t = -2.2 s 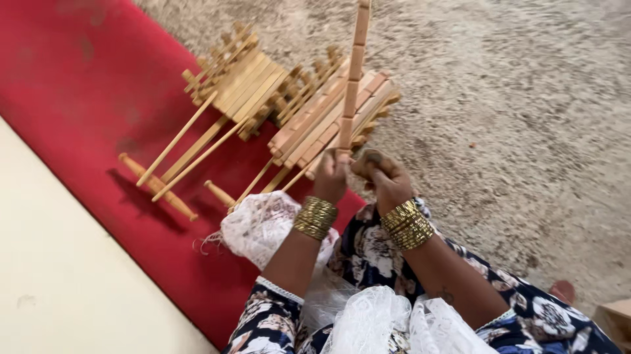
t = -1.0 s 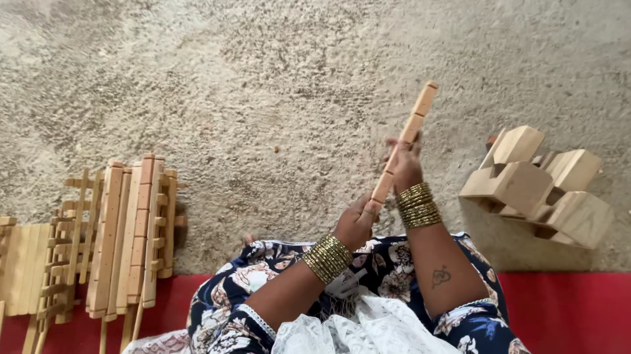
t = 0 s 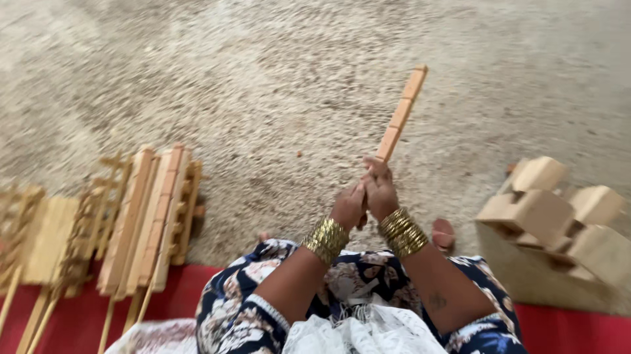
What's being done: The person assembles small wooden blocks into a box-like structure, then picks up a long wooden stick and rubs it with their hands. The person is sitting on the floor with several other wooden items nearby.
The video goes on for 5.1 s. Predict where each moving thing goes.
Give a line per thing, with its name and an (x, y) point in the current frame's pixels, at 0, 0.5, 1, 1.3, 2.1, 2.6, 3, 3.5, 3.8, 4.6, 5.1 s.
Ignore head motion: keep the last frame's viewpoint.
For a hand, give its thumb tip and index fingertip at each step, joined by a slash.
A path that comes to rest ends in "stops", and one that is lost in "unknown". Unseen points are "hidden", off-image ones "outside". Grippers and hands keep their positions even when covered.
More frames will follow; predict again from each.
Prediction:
long notched wooden stick: (390, 140) (430, 190) (419, 175) (430, 189) (388, 152) (294, 127) (312, 132) (316, 136) (324, 142) (366, 164) (382, 169)
folded piece of sandpaper: (446, 157) (457, 153) (427, 155) (457, 155) (385, 180) (340, 197) (342, 204) (353, 195) (352, 189) (366, 167) (390, 155)
left hand: (364, 188)/(371, 194) (393, 220)/(398, 234) (389, 211)/(395, 224) (394, 217)/(400, 230) (377, 187)/(387, 192) (311, 154)/(328, 151) (313, 157)/(329, 162) (314, 158)/(330, 165) (323, 162)/(339, 166) (359, 182)/(369, 196) (375, 192)/(380, 200)
right hand: (372, 168)/(368, 153) (465, 141)/(496, 138) (433, 148)/(456, 136) (462, 144)/(460, 144) (382, 162)/(400, 142) (333, 201)/(343, 167) (329, 214)/(336, 195) (341, 216)/(341, 180) (351, 205)/(345, 171) (364, 168)/(380, 148) (393, 151)/(395, 141)

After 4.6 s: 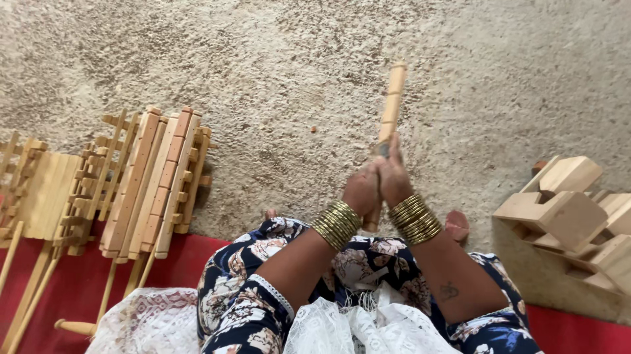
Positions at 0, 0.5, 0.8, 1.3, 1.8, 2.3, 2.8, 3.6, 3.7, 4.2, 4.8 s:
long notched wooden stick: (385, 146) (401, 153) (416, 166) (435, 188) (405, 125) (385, 125) (389, 108) (418, 155) (431, 155) (395, 127) (404, 137)
folded piece of sandpaper: (384, 149) (411, 139) (436, 135) (478, 145) (413, 118) (400, 101) (371, 167) (396, 181) (407, 181) (388, 165) (380, 177)
left hand: (375, 164)/(383, 180) (390, 176)/(395, 185) (400, 183)/(403, 202) (400, 220)/(404, 216) (368, 184)/(380, 189) (348, 191)/(366, 206) (354, 164)/(370, 177) (389, 188)/(394, 211) (395, 194)/(400, 208) (386, 178)/(392, 197) (379, 177)/(388, 204)
right hand: (381, 149)/(400, 129) (415, 134)/(417, 124) (439, 132)/(440, 129) (482, 133)/(466, 137) (399, 118)/(411, 104) (377, 108)/(395, 95) (357, 163)/(379, 142) (419, 148)/(425, 142) (433, 136)/(453, 124) (401, 187)/(423, 162) (390, 158)/(392, 152)

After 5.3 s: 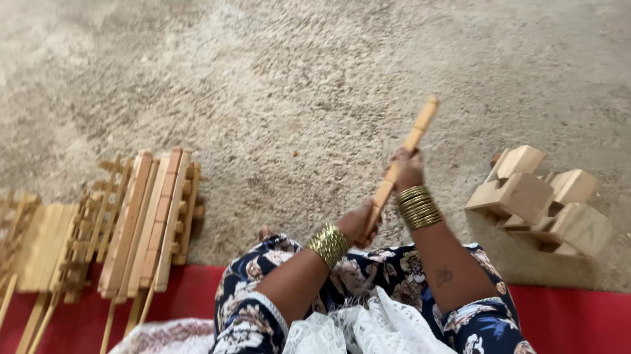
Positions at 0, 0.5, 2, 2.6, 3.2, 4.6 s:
long notched wooden stick: (397, 169) (314, 153) (306, 137) (394, 189) (394, 187) (403, 219)
folded piece of sandpaper: (397, 160) hidden (340, 204) hidden hidden hidden
left hand: (371, 199)/(379, 222) (323, 158)/(333, 161) (305, 153)/(324, 161) (382, 204)/(388, 211) (390, 209)/(389, 206) (394, 260)/(397, 217)
right hand: (401, 147)/(401, 147) (333, 188)/(337, 161) (326, 224)/(333, 222) (416, 134)/(408, 137) (403, 144)/(400, 149) (461, 143)/(453, 142)

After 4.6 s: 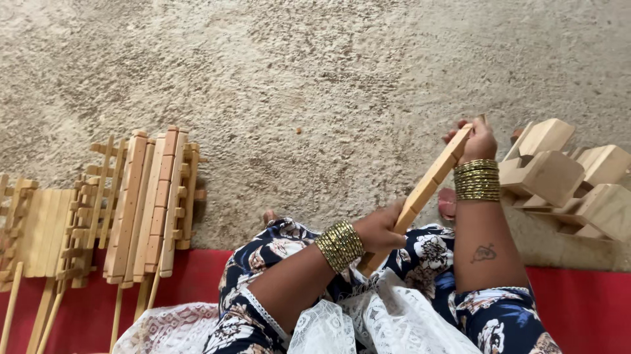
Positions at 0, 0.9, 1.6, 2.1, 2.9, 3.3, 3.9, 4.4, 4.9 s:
long notched wooden stick: (416, 200) (386, 146) (356, 161) (352, 155) (348, 154) (347, 156) (347, 157) (352, 148) (338, 150)
left hand: (405, 243)/(410, 197) (301, 140)/(355, 138) (320, 157)/(315, 157) (312, 143)/(307, 140) (313, 139)/(309, 136) (296, 141)/(294, 139) (302, 144)/(300, 143) (318, 158)/(315, 154) (313, 158)/(308, 148)
right hand: (481, 115)/(472, 114) (473, 120)/(460, 127) (353, 151)/(343, 144) (397, 138)/(396, 140) (389, 150)/(378, 144) (389, 161)/(384, 146) (392, 164)/(382, 148) (353, 173)/(342, 169) (361, 155)/(350, 143)

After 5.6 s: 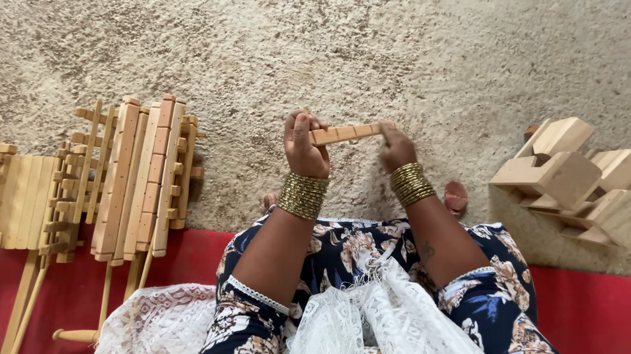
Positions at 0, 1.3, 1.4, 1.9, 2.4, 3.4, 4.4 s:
left hand: (302, 115)/(305, 117) (307, 120)/(307, 127) (307, 119)/(307, 127) (297, 108)/(302, 118) (294, 115)/(296, 118) (296, 129)/(292, 119) (290, 106)/(299, 115)
right hand: (389, 138)/(381, 128) (388, 128)/(381, 117) (380, 127)/(371, 123) (390, 132)/(381, 120) (377, 128)/(369, 125) (350, 141)/(339, 131) (393, 142)/(386, 126)

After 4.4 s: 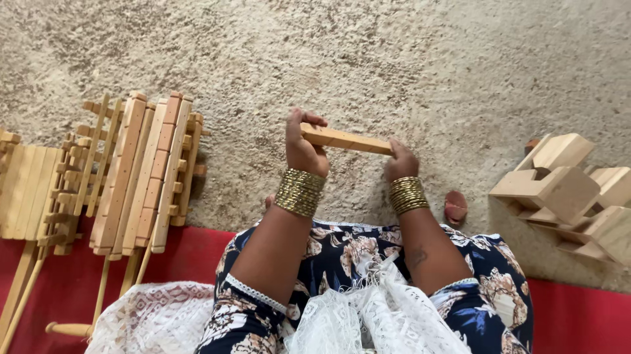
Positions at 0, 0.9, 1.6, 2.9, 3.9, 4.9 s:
folded piece of sandpaper: hidden hidden hidden (375, 148) (383, 146) (395, 144)
left hand: (296, 109)/(305, 118) (300, 122)/(304, 117) (295, 116)/(297, 120) (327, 130)/(335, 128) (329, 131)/(339, 128) (320, 122)/(325, 119)
right hand: (395, 150)/(389, 134) (397, 146)/(399, 134) (400, 150)/(398, 142) (374, 140)/(374, 142) (378, 142)/(377, 141) (393, 135)/(389, 139)

